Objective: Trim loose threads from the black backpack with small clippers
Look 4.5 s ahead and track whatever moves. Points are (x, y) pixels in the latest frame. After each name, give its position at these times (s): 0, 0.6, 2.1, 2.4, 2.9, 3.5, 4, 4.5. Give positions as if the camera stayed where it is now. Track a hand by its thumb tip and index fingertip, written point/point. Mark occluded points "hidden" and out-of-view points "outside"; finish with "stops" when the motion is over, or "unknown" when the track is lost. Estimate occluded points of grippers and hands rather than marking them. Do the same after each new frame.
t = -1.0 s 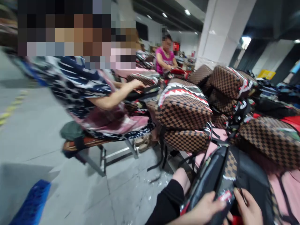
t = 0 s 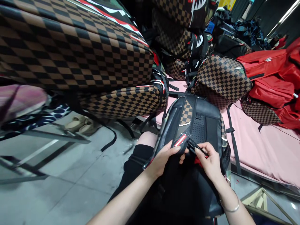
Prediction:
black backpack: (192, 150) (191, 152) (187, 141) (187, 157) (189, 153) stops
small black thread clippers: (196, 147) (193, 143) hidden (203, 123) (194, 132) (194, 129) (194, 129) (189, 134)
left hand: (182, 147)/(183, 146) (182, 150)/(183, 146) (186, 162)/(185, 147) (185, 154)/(182, 148) (185, 150)/(185, 144) stops

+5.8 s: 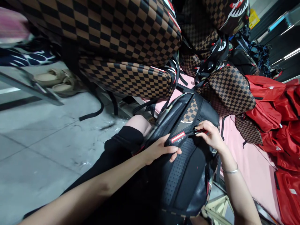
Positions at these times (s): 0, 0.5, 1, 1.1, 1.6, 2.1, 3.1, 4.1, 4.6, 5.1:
black backpack: (183, 151) (183, 151) (184, 153) (184, 153) (184, 154) (184, 155) (187, 159) (188, 162) (189, 146) (185, 162)
small black thread clippers: (194, 132) (191, 132) (185, 135) (184, 135) (182, 139) (185, 143) (186, 157) (192, 151) (209, 165) (228, 182)
left hand: (179, 149)/(180, 144) (180, 149)/(180, 142) (180, 150)/(180, 144) (181, 150)/(180, 144) (181, 150)/(180, 144) (183, 151)/(183, 143) (178, 141)/(176, 143) (173, 147)/(174, 152) (180, 149)/(181, 143) (109, 156)/(115, 150)
right hand: (196, 134)/(196, 131) (192, 134)/(192, 131) (187, 139)/(187, 135) (186, 139)/(186, 136) (184, 140)/(184, 139) (189, 147)/(187, 143) (188, 161)/(186, 161) (184, 154)/(184, 154) unknown

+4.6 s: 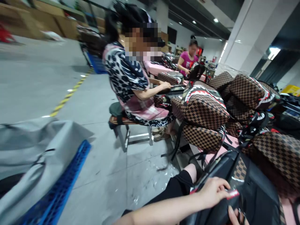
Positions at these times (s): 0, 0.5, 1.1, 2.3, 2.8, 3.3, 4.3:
black backpack: (239, 199) (236, 213) (238, 203) (245, 212) (246, 210) (248, 213) (251, 220)
left hand: (230, 196)/(230, 192) (188, 175)/(190, 173) (193, 178)/(193, 179) outside/(209, 214) outside/(211, 216) outside/(215, 211) (218, 220)/(218, 213)

